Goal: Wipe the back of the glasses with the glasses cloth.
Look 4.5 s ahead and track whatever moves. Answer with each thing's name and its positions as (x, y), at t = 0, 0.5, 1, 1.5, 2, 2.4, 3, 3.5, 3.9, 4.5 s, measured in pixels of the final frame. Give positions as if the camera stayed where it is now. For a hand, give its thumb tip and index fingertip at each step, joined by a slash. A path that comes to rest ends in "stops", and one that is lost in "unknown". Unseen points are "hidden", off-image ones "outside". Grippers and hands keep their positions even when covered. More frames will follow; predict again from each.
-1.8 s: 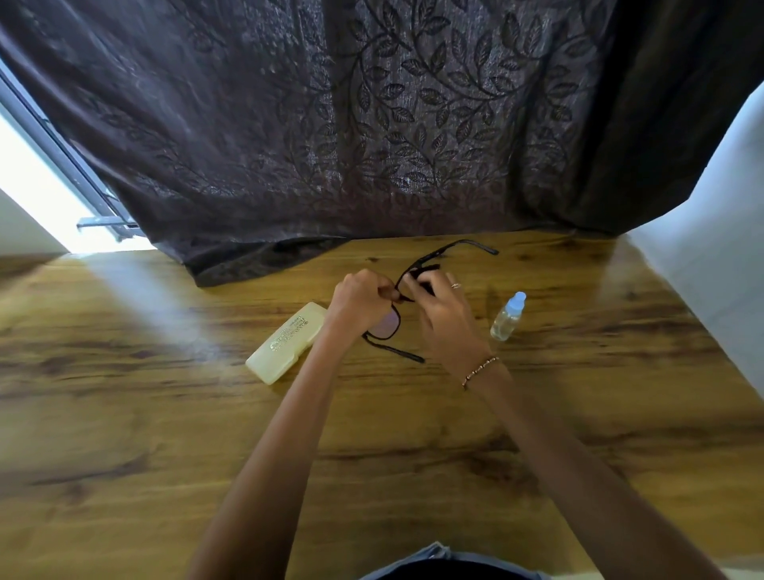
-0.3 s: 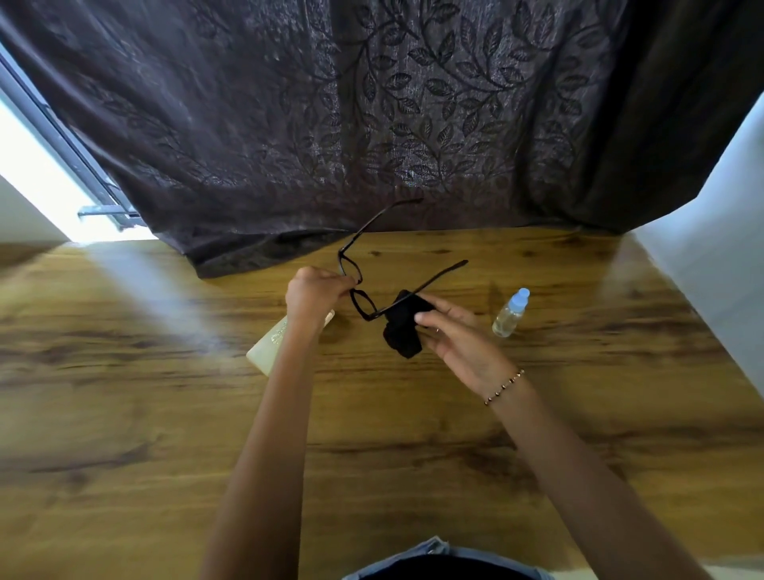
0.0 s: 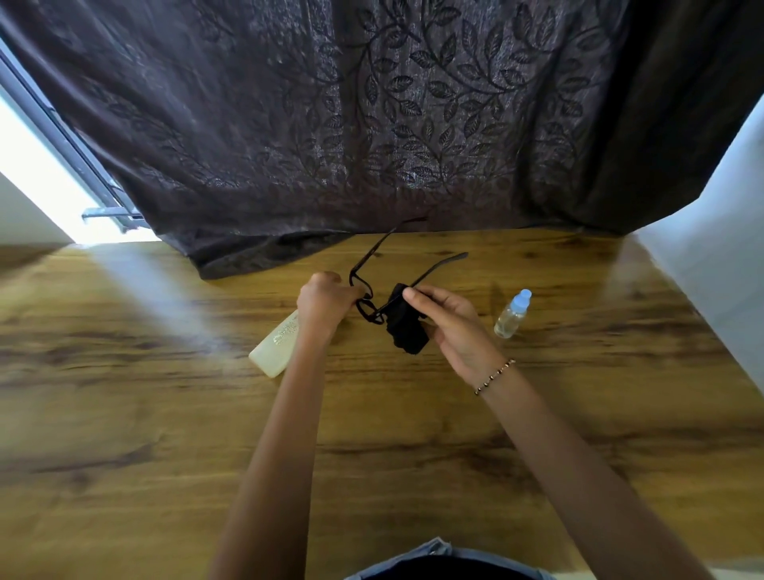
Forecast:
black-framed glasses: (368, 297) (379, 289) (388, 285) (382, 263) (388, 272) (389, 262) (383, 270) (372, 268) (369, 263) (375, 284)
black glasses cloth: (405, 321) (420, 299) (438, 286) (395, 292) (435, 285) (407, 292) (445, 272) (447, 273) (408, 296) (427, 291)
left hand: (361, 286)/(341, 279) (401, 304)/(396, 301) (387, 292)/(381, 289) (378, 290)/(381, 282) (384, 278)/(379, 273) (389, 280)/(389, 274) (379, 280)/(373, 280) (357, 275)/(355, 272) (360, 272)/(356, 269) (313, 266)/(318, 275)
right hand: (406, 296)/(402, 291) (426, 271)/(416, 270) (431, 266)/(433, 262) (403, 291)/(390, 272) (447, 270)/(433, 264) (416, 270)/(401, 264) (457, 261)/(439, 247) (459, 259)/(448, 242) (414, 277)/(412, 267) (432, 266)/(424, 261)

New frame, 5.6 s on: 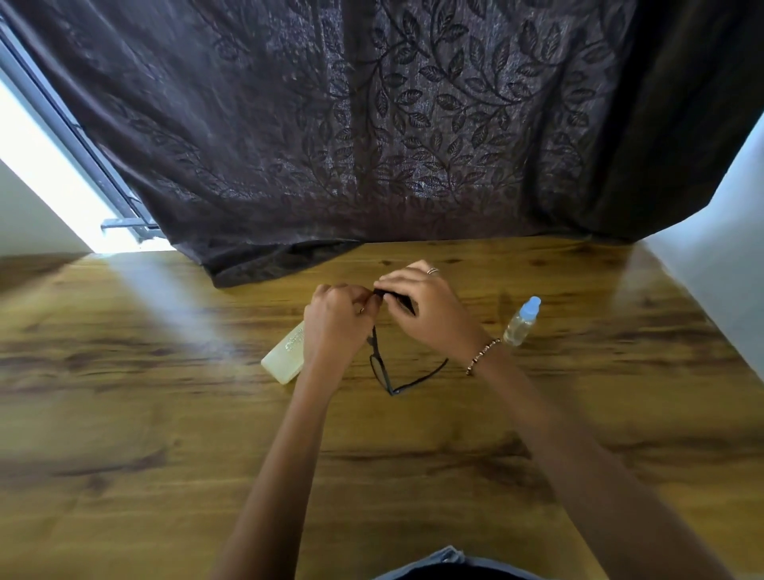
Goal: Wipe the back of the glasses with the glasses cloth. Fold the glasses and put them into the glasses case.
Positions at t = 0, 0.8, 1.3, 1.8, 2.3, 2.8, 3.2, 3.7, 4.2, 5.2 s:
black-framed glasses: (376, 348) (374, 332) (361, 318) (354, 317) (339, 317) (324, 321) (346, 311) (387, 293) (397, 303) (396, 330)
black glasses cloth: (401, 300) (398, 294) (423, 294) (422, 295) (419, 296) (428, 302) (463, 348) (469, 351) stops
left hand: (372, 290)/(373, 293) (377, 292)/(375, 287) (363, 283)/(362, 278) (354, 283)/(353, 275) (338, 274)/(336, 266) (325, 273)/(328, 270) (318, 258)/(326, 263) (339, 274)/(339, 278) (355, 282)/(350, 281) (356, 324)/(364, 325)
right hand: (387, 294)/(375, 281) (401, 292)/(386, 279) (423, 284)/(414, 278) (425, 283)/(416, 273) (423, 283)/(413, 274) (428, 290)/(416, 281) (459, 329)/(456, 319) (441, 269)/(440, 269) (436, 295)/(429, 288) (431, 314)/(432, 303)

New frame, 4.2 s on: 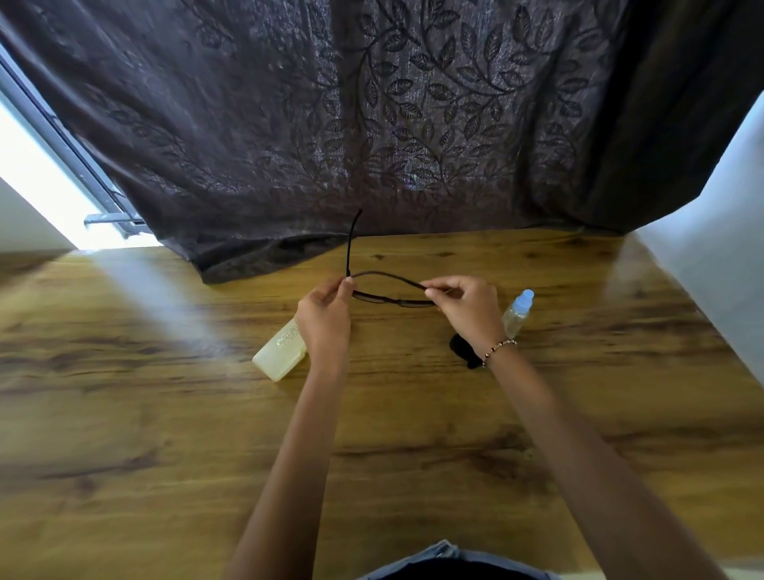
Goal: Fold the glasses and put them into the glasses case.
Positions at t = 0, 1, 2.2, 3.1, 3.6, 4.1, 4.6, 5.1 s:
black-framed glasses: (389, 298) (389, 325) (385, 375) stops
pale yellow glasses case: (285, 347) (285, 347) (286, 344) (321, 339) (329, 324) (379, 317) (373, 313) (371, 310)
left hand: (346, 277)/(342, 276) (348, 319)/(357, 321) (300, 367)/(256, 348) (281, 351)/(297, 337) (320, 358)/(299, 324) (357, 343)/(337, 297) (349, 347)/(325, 294) (349, 344)/(320, 298)
right hand: (429, 289)/(422, 282) (424, 308)/(425, 297) (372, 320)/(370, 323) (353, 329)/(340, 306) (359, 324)/(353, 293) (404, 328)/(407, 297) (399, 283)/(408, 299) (403, 291)/(416, 290)

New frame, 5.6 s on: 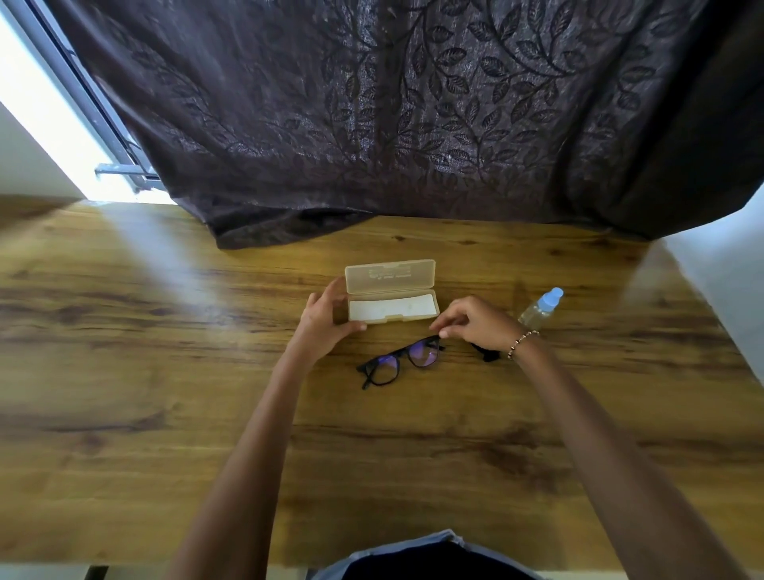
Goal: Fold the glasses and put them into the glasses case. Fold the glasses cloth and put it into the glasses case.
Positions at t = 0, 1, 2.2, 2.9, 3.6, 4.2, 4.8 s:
black-framed glasses: (402, 360) (394, 303) (387, 301) (385, 294) stops
black glasses cloth: (487, 352) (487, 352) (487, 352) (488, 336) (457, 332) (465, 324) (480, 339)
left hand: (364, 325)/(338, 274) (362, 326)/(341, 274) (360, 323)/(342, 276) (361, 323)/(338, 281) (448, 334)/(442, 314) (424, 304)/(427, 305) (416, 303)/(426, 307)
right hand: (438, 334)/(429, 330) (436, 293)/(431, 290) (419, 304)/(430, 292) (466, 321)/(471, 302) (454, 310)/(448, 284) (446, 302)/(441, 292) (451, 299)/(449, 301)

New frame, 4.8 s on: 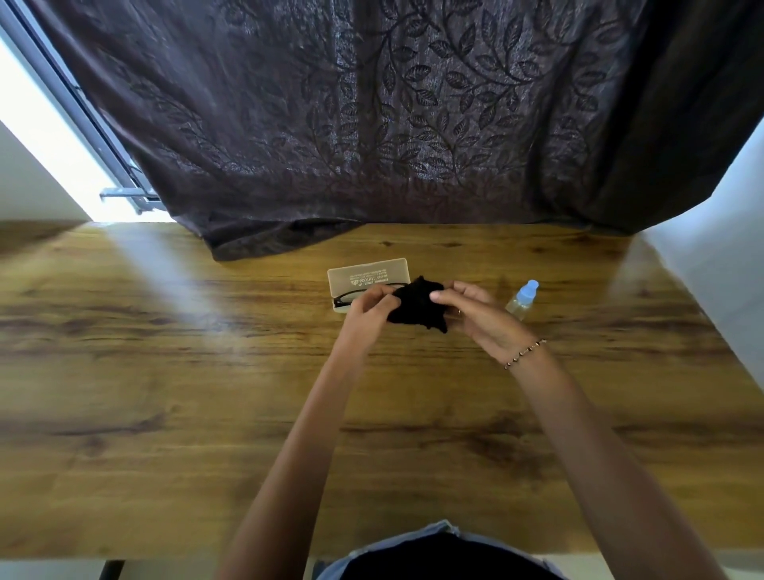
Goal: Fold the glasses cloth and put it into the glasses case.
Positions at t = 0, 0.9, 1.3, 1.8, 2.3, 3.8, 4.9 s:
black glasses cloth: (419, 305) (417, 313) (416, 310) (412, 307) (410, 316) (384, 294) (375, 298)
left hand: (397, 299)/(405, 302) (434, 318)/(417, 301) (418, 311)/(411, 300) (417, 304)/(404, 299) (369, 299)/(368, 299) (328, 283)/(341, 274) (338, 291)/(339, 262)
right hand: (428, 294)/(428, 296) (419, 305)/(417, 283) (423, 313)/(412, 277) (423, 304)/(411, 279) (439, 297)/(437, 288) (429, 275)/(438, 260) (419, 295)/(419, 272)

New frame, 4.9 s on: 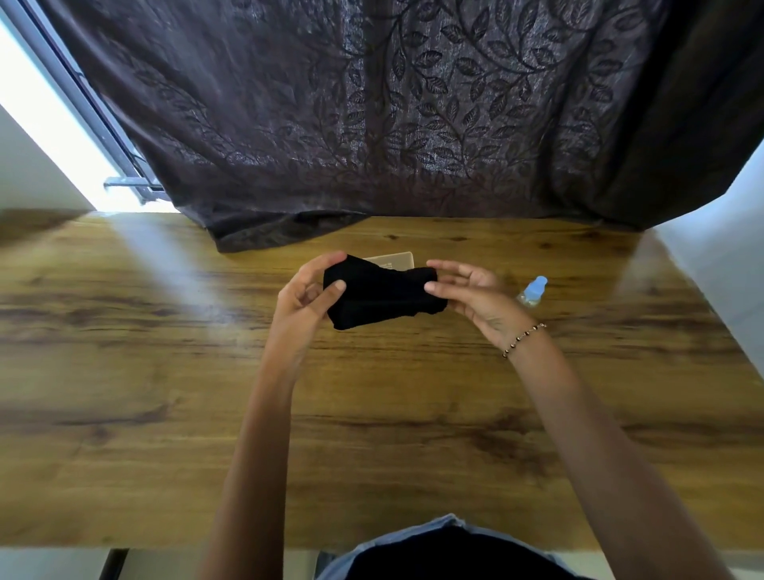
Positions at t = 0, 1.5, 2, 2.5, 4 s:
black glasses cloth: (382, 293) (389, 308) (392, 296) (390, 300) (411, 286)
left hand: (344, 285)/(345, 255) (345, 308)/(347, 294) (343, 297)/(346, 287) (339, 305)/(350, 290) (399, 271)/(402, 261)
right hand: (426, 290)/(426, 267) (430, 295)/(430, 289) (436, 280)/(433, 272) (439, 286)/(431, 280) (418, 270)/(415, 259)

